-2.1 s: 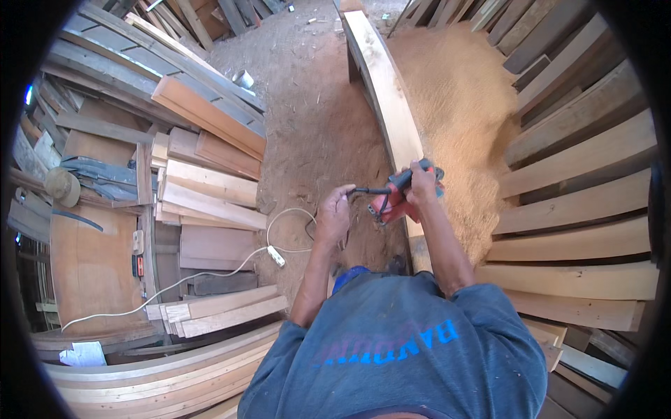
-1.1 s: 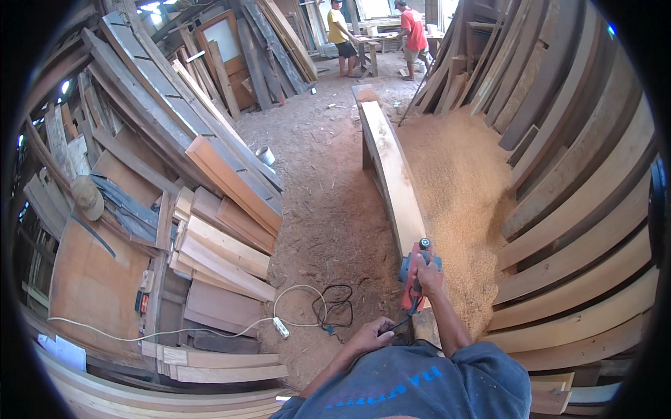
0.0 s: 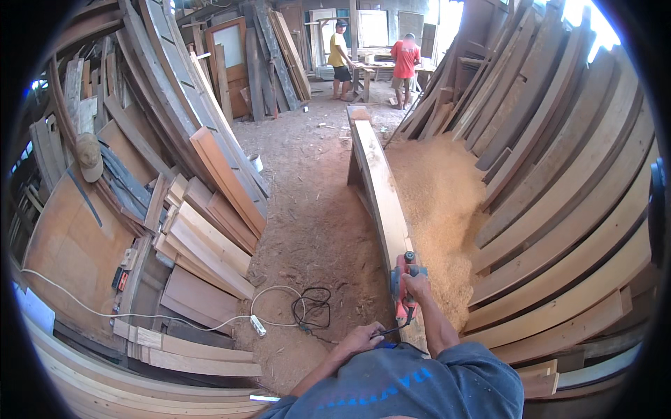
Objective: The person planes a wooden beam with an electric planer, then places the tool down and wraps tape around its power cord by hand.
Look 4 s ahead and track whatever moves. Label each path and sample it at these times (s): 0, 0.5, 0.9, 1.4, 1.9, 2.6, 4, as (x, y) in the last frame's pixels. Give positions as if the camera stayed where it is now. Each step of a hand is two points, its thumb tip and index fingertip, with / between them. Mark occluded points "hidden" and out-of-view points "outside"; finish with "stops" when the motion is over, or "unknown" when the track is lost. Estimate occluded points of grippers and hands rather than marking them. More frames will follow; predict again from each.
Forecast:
red electric planer: (407, 283) (407, 283) (412, 279) (407, 283) (381, 284) (376, 284) (399, 280)
black power cord with yellow wrap: (383, 332) (386, 334) (391, 333) (384, 328) (341, 282) (349, 275) (372, 328)
left hand: (381, 338)/(382, 331) (383, 340)/(385, 329) (390, 342)/(395, 334) (380, 329)/(380, 323) (338, 287)/(341, 291) (345, 278)/(346, 271) (367, 333)/(366, 321)
right hand: (406, 275)/(408, 277) (403, 278)/(409, 280) (411, 278)/(414, 280) (401, 276)/(401, 276) (401, 252)/(396, 257) (392, 253)/(389, 256) (400, 258)/(400, 262)

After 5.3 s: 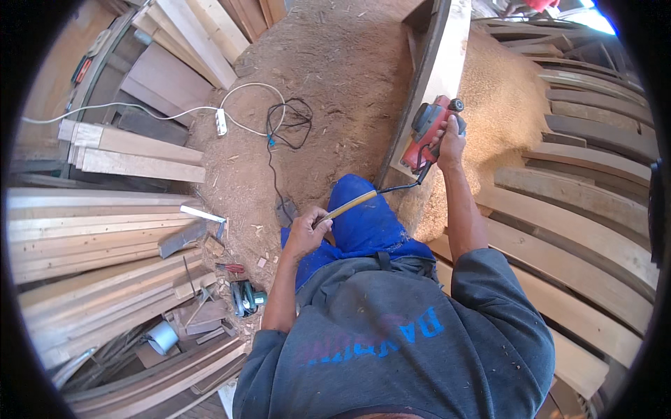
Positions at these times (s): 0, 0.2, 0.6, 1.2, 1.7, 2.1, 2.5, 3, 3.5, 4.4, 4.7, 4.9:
red electric planer: (432, 131) (436, 133) (444, 142) stops
black power cord with yellow wrap: (351, 203) (351, 203) (353, 208) (359, 217) (369, 226) (353, 222) (353, 222) (358, 219) (351, 217) (351, 206) stops
left hand: (330, 223)/(327, 220) (329, 226)/(328, 227) (331, 232)/(330, 234) (340, 239)/(341, 245) (363, 254)/(359, 232) outside outside outside outside (326, 229)/(329, 230) (328, 232)/(332, 237) (330, 234)/(334, 239)
right hand: (452, 117)/(443, 126) (445, 113)/(436, 122) (437, 153)/(434, 149) (406, 177)/(399, 175) (386, 200)/(376, 202) (379, 198)/(368, 200) (379, 201)/(369, 203) (372, 199)/(363, 204) (373, 194)/(365, 199) (401, 185)/(393, 180) stops

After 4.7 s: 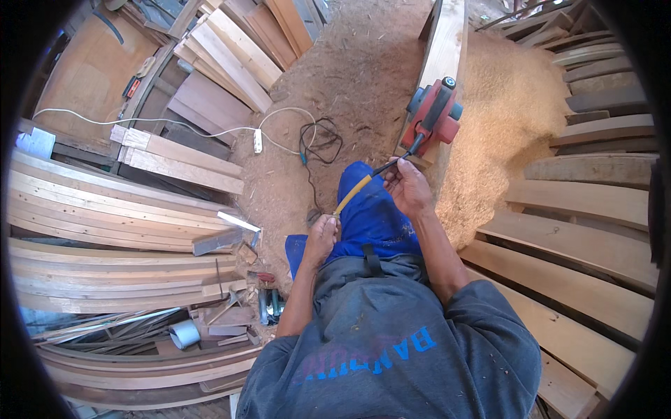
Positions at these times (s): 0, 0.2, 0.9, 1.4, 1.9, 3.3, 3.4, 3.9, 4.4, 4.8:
black power cord with yellow wrap: (352, 193) (353, 194) (354, 195) (358, 201) (356, 197) (340, 201) (342, 198) (368, 215) (389, 227) (416, 227)
left hand: (332, 218)/(337, 225) (334, 220)/(339, 226) (334, 220)/(339, 226) (336, 225)/(341, 228) (336, 222)/(341, 228) (237, 197)/(232, 192) (181, 237)/(164, 231) (273, 263)/(272, 261) (287, 214)/(262, 200) (206, 240)/(227, 209)
right hand: (401, 161)/(394, 161) (402, 161)/(394, 162) (404, 163)/(398, 160) (402, 162)/(398, 160) (399, 167)/(396, 158) (395, 185)/(380, 182) (383, 182)/(368, 177) (356, 220)/(339, 210) (291, 226)/(290, 217) (347, 175)/(343, 214)

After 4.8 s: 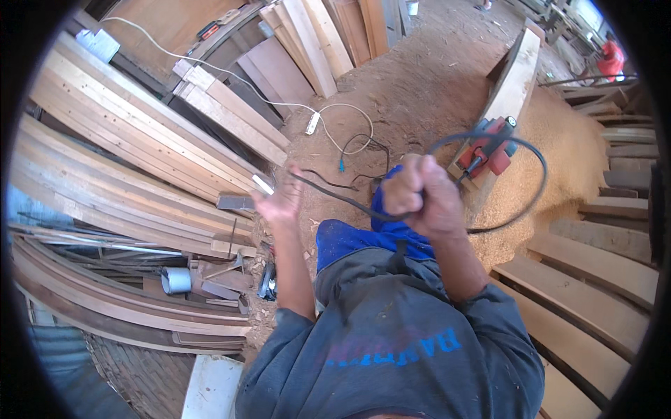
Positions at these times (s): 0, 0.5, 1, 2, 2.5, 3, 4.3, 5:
black power cord with yellow wrap: (461, 230) (403, 223) (372, 234) (369, 173) (357, 167) (442, 239) (398, 173) (427, 193)
left hand: (249, 189)/(278, 168) (105, 165)/(109, 143) (274, 165)/(290, 163) (218, 197)/(225, 184) (252, 181)/(257, 168) (265, 202)/(240, 189) (266, 215)/(258, 207) (428, 195)/(427, 188)
right hand: (434, 155)/(419, 188) (514, 171)/(500, 190) (395, 190)/(377, 194) (473, 155)/(459, 158) (403, 169)/(405, 142) (334, 192)/(338, 153) (454, 187)/(451, 180) (448, 182)/(442, 182)

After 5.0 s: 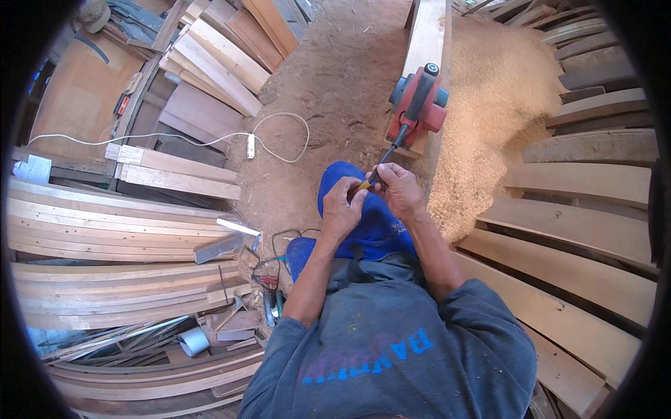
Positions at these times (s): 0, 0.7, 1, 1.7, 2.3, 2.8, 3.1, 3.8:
black power cord with yellow wrap: (363, 186) (364, 188) (366, 189) (368, 188) (366, 189) (369, 186) (367, 185) (385, 168)
left hand: (364, 190)/(361, 182) (358, 191)/(366, 196) (360, 191)/(368, 184) (362, 193)/(369, 185) (360, 192)/(368, 182) (362, 192)/(362, 195) (357, 192)/(356, 192) (389, 167)/(384, 161)
right hand: (382, 166)/(376, 168) (393, 160)/(385, 157) (391, 157)/(385, 156) (393, 161)/(386, 157) (381, 172)/(381, 177) (367, 189)/(361, 185) stops

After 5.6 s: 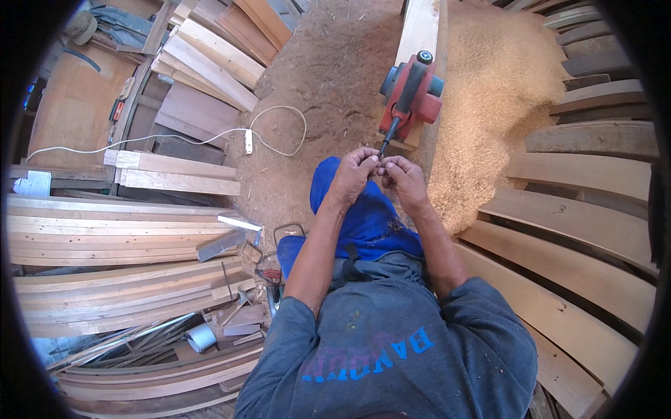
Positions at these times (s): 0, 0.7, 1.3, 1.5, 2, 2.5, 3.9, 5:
black power cord with yellow wrap: (379, 161) (343, 206) (343, 206) (343, 206) (343, 206) (343, 206) (364, 181) (364, 181)
left hand: (376, 158)/(380, 157) (350, 155)/(354, 147) outside outside outside outside/(152, 418) (364, 187)/(363, 185) (358, 185)/(363, 183)
right hand: (388, 164)/(381, 164) (396, 166)/(389, 165) (395, 182)/(393, 181) (397, 187)/(395, 186) (393, 182)/(392, 183) (392, 183)/(391, 183) (387, 156)/(383, 157) (371, 175)/(364, 172)

